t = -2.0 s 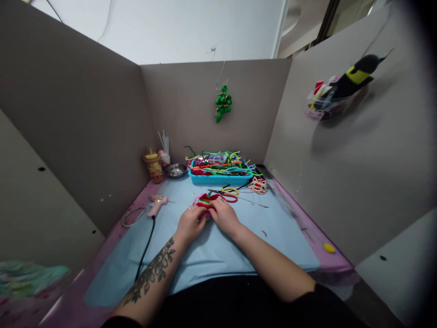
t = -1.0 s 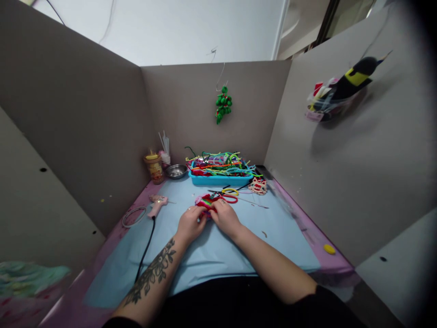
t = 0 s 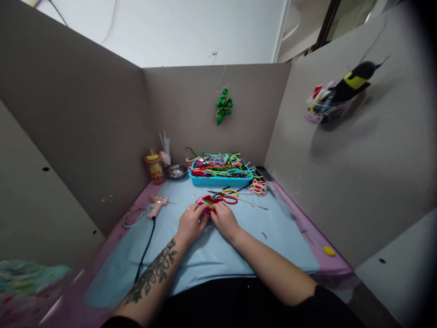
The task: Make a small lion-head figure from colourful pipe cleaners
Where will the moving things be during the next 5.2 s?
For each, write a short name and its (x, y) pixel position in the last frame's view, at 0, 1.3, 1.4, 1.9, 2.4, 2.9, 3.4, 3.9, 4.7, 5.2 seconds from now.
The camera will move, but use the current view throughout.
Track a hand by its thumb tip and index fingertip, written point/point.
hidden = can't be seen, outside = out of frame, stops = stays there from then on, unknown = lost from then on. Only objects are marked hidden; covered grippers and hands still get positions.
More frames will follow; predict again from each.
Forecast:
colourful pipe-cleaner lion head: (207, 205) (207, 205) (207, 205) (207, 204) (208, 204) (209, 205) (208, 199) (204, 197) stops
left hand: (205, 215)/(208, 208) (206, 214)/(209, 209) (206, 214)/(209, 209) (206, 215)/(209, 209) (206, 214)/(207, 210) (195, 205)/(188, 198) (204, 208)/(191, 195) (206, 210)/(200, 194) (205, 210)/(201, 191) (208, 214)/(206, 195)
right hand: (212, 210)/(210, 212) (212, 211)/(209, 213) (212, 210)/(209, 213) (211, 210)/(208, 212) (215, 210)/(213, 205) (221, 215)/(221, 205) (210, 211)/(219, 196) (214, 205)/(217, 191) (223, 196)/(219, 193) (222, 195)/(222, 197)

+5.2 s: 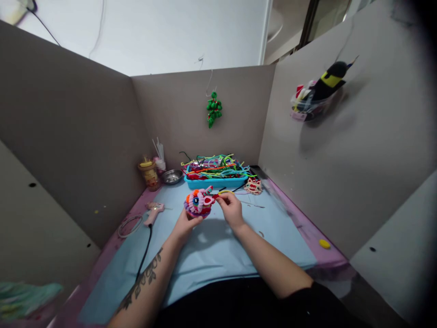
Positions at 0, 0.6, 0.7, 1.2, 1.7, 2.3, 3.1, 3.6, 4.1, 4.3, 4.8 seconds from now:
colourful pipe-cleaner lion head: (199, 203) (198, 203) (198, 202) (202, 202) (209, 197) (207, 197) (205, 198) (205, 198) (202, 200) (203, 201) (217, 190)
left hand: (203, 218)/(201, 199) (202, 216)/(202, 199) (201, 213)/(201, 200) (200, 210)/(189, 201) (211, 201)/(212, 201) (211, 201)/(211, 202) (211, 201)/(211, 199) (212, 202)/(213, 195) (196, 197)/(195, 192) (198, 197)/(198, 195) (207, 205)/(201, 193)
right hand: (217, 197)/(218, 199) (219, 199)/(218, 197) (218, 199)/(216, 196) (215, 202)/(212, 201) (216, 200)/(217, 202) (215, 201)/(214, 194) (217, 199)/(216, 200) (215, 200)/(216, 199) (214, 207)/(220, 204) (206, 205)/(210, 206) (215, 199)/(220, 187)

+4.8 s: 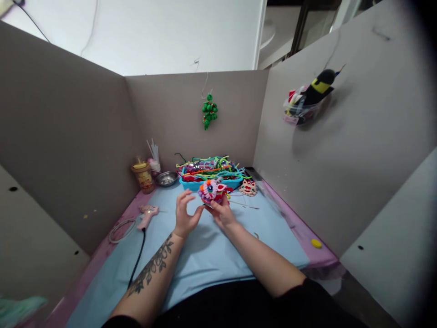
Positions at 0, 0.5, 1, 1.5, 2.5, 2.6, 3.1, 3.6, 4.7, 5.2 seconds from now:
colourful pipe-cleaner lion head: (212, 192) (196, 193) (197, 194) (196, 194) (203, 197) (201, 196) (198, 195) (198, 195) (201, 196) (202, 196)
left hand: (203, 208)/(196, 196) (194, 204)/(198, 191) (200, 208)/(199, 189) (200, 208)/(198, 189) (205, 210)/(204, 193) (204, 209)/(203, 192) (200, 206)/(199, 192) (201, 207)/(201, 193) (204, 207)/(204, 195) (206, 209)/(205, 194)
right hand: (210, 201)/(215, 189) (211, 203)/(209, 189) (215, 194)/(213, 195) (218, 194)/(218, 185) (218, 192)/(221, 191) (217, 193)/(220, 192) (218, 192)/(218, 191) (218, 193)/(219, 189) (213, 195)/(214, 193) (214, 194)/(214, 192)

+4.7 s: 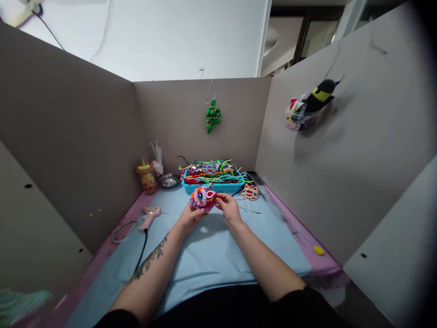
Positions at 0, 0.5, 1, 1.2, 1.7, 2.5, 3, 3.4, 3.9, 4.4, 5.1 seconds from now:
left hand: (206, 210)/(206, 198) (208, 212)/(207, 197) (207, 210)/(206, 196) (204, 207)/(204, 196) (206, 207)/(200, 190) (206, 208)/(196, 196) (206, 207)/(197, 197) (207, 211)/(198, 194) (200, 202)/(194, 193) (197, 202)/(184, 189) (188, 203)/(194, 201)
right hand: (215, 198)/(216, 196) (216, 197)/(216, 195) (223, 192)/(221, 187) (229, 189)/(228, 186) (220, 199)/(222, 195) (214, 201)/(216, 195) (216, 198)/(215, 196) (216, 199)/(216, 196) (214, 202)/(215, 198) (212, 204)/(210, 198) (211, 206)/(210, 199)

